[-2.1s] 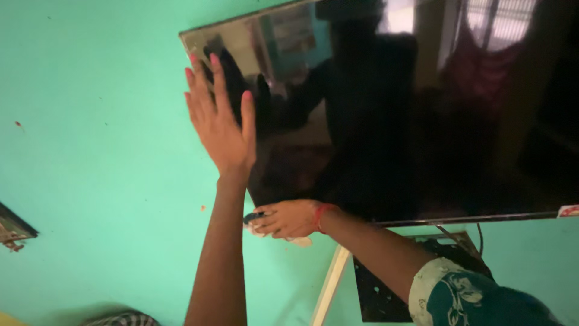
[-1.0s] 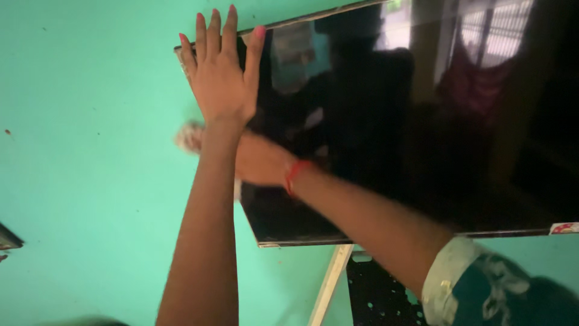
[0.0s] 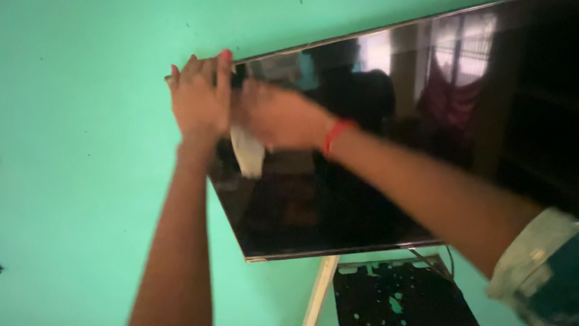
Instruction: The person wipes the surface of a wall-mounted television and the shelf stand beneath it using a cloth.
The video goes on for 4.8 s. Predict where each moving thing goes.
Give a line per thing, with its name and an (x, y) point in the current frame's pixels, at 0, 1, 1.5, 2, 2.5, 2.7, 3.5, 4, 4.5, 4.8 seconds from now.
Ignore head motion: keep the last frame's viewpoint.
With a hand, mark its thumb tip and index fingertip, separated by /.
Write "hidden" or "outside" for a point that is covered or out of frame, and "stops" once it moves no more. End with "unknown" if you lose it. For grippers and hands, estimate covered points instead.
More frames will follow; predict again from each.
off-white cleaning cloth: (246, 138) (278, 255) (261, 195) (267, 145) (307, 263) (311, 254) (355, 81) (347, 216) (436, 57) (515, 55)
left hand: (227, 56)/(218, 58) (296, 55)/(275, 58) (291, 50)/(267, 46) (274, 48)/(268, 60) (329, 57)/(328, 48) (330, 54)/(327, 49) (343, 25)/(323, 53) (408, 17)/(391, 38) outside/(390, 37) outside/(395, 31)
right hand: (258, 138)/(224, 110) (294, 252)/(267, 249) (274, 193)/(250, 185) (273, 148)/(263, 121) (330, 266)/(301, 258) (332, 252)/(306, 254) (356, 92)/(337, 74) (350, 230)/(325, 218) (419, 86)/(418, 45) (475, 75)/(543, 32)

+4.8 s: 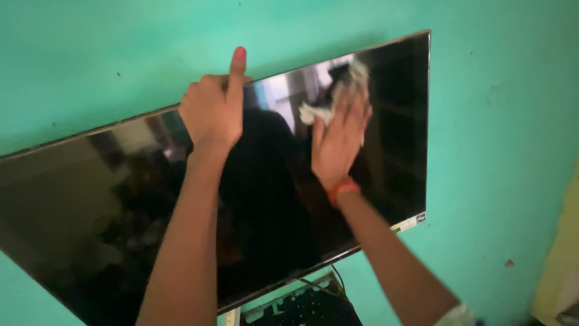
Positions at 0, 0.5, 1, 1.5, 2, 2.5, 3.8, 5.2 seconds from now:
off-white cleaning cloth: (337, 100) (287, 242) (257, 203) (358, 58) (291, 78) (361, 59) (356, 119) (409, 196)
left hand: (241, 54)/(246, 84) (248, 57)/(246, 87) (244, 57)/(247, 86) (242, 58)/(236, 85) (237, 75)/(226, 79) (229, 71)/(221, 79) (372, 137)/(385, 111) (414, 203)/(426, 187)
right hand: (316, 116)/(347, 83) (275, 266)/(277, 239) (260, 226)/(243, 200) (334, 80)/(361, 37) (257, 57)/(275, 71) (335, 36)/(339, 38) (341, 37)/(355, 62) (352, 39)/(371, 58)

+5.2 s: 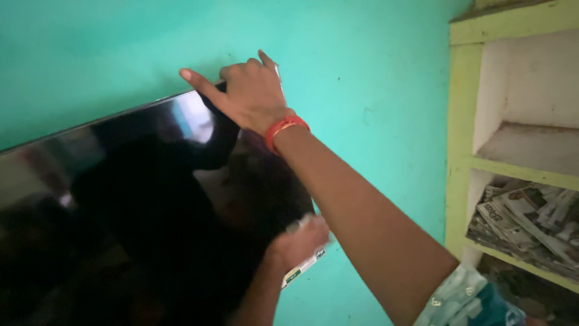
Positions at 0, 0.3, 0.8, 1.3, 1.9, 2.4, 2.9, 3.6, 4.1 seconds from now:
off-white cleaning cloth: (308, 232) (297, 244) (131, 184) (236, 196) (73, 156) (234, 169) (54, 168) outside outside
left hand: (313, 239)/(322, 220) (288, 270)/(303, 257) (117, 245)/(168, 205) (231, 226)/(255, 199) (145, 141)/(93, 109) (251, 208)/(267, 170) (117, 196)/(101, 148) outside/(56, 317) outside
right hand: (187, 80)/(231, 97) (188, 75)/(234, 94) (193, 69)/(236, 84) (194, 71)/(238, 91) (195, 74)/(242, 93) (201, 76)/(240, 83) (165, 114)/(187, 71) outside outside

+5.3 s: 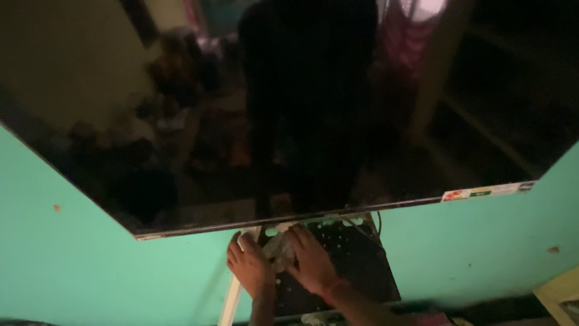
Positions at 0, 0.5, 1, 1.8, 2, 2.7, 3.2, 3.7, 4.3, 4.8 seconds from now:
off-white cleaning cloth: (280, 247) (271, 245) (314, 241) (354, 238) (297, 245) (361, 238) (302, 239) (311, 238) (352, 226) (351, 232)
left hand: (255, 241)/(250, 232) (244, 235)/(235, 232) (247, 233)/(238, 230) (248, 235)/(237, 232) (248, 234)/(237, 231) (246, 233)/(236, 230) (246, 230)/(236, 227) (280, 240)/(256, 225) (316, 246)/(301, 228) (321, 248)/(304, 227)
right hand: (281, 260)/(287, 230) (279, 255)/(276, 244) (307, 260)/(312, 234) (332, 236)/(329, 219) (281, 254)/(280, 240) (342, 235)/(350, 217) (297, 257)/(290, 238) (300, 245)/(294, 234) (354, 241)/(340, 216) (351, 242)/(345, 218)

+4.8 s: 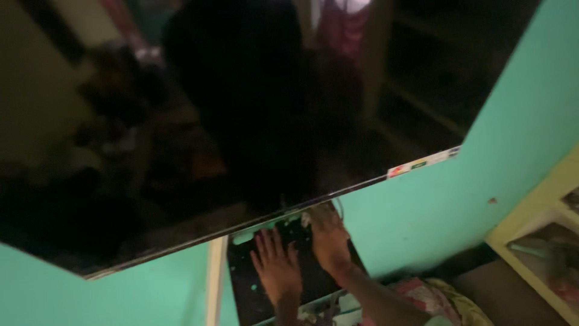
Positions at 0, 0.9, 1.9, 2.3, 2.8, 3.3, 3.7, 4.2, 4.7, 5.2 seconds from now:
off-white cleaning cloth: (317, 219) (318, 222) (310, 222) (313, 247) (307, 236) (307, 252) (311, 231) (316, 229) (304, 246) (291, 275)
left hand: (291, 241)/(271, 225) (291, 245)/(272, 229) (279, 249)/(276, 226) (281, 248)/(277, 224) (283, 247)/(275, 221) (299, 278)/(273, 221) (293, 279)/(272, 221) (294, 277)/(271, 219) (281, 253)/(276, 218) (283, 222)/(277, 212)
right hand: (318, 229)/(308, 207) (315, 231)/(309, 210) (312, 237)/(297, 221) (311, 265)/(293, 249) (307, 248)/(299, 229) (303, 258)/(293, 243) (305, 241)/(302, 221) (308, 240)/(303, 222) (296, 261)/(289, 241) (275, 301)/(260, 284)

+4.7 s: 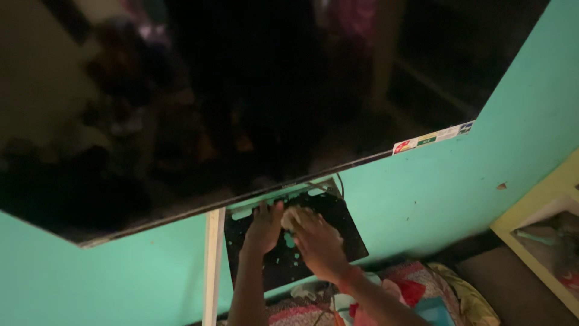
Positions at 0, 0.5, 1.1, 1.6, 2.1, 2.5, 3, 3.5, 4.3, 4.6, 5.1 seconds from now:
off-white cleaning cloth: (303, 225) (288, 253) (285, 252) (286, 266) (292, 223) (309, 195) (301, 196) (287, 208) (284, 212) (315, 200) (297, 213)
left hand: (279, 233)/(276, 198) (283, 201)/(278, 192) (282, 203)/(268, 198) (283, 207)/(267, 201) (280, 217)/(269, 202) (281, 243)/(270, 200) (267, 236)/(270, 201) (260, 233)/(266, 198) (278, 257)/(270, 200) stops
right hand: (294, 239)/(287, 219) (270, 277)/(256, 260) (277, 283)/(264, 261) (275, 297)/(256, 273) (287, 244)/(283, 225) (293, 214)/(301, 210) (287, 223)/(285, 212) (278, 236)/(276, 222) (285, 235)/(292, 240) (298, 228)/(310, 235) (291, 247)/(305, 246)

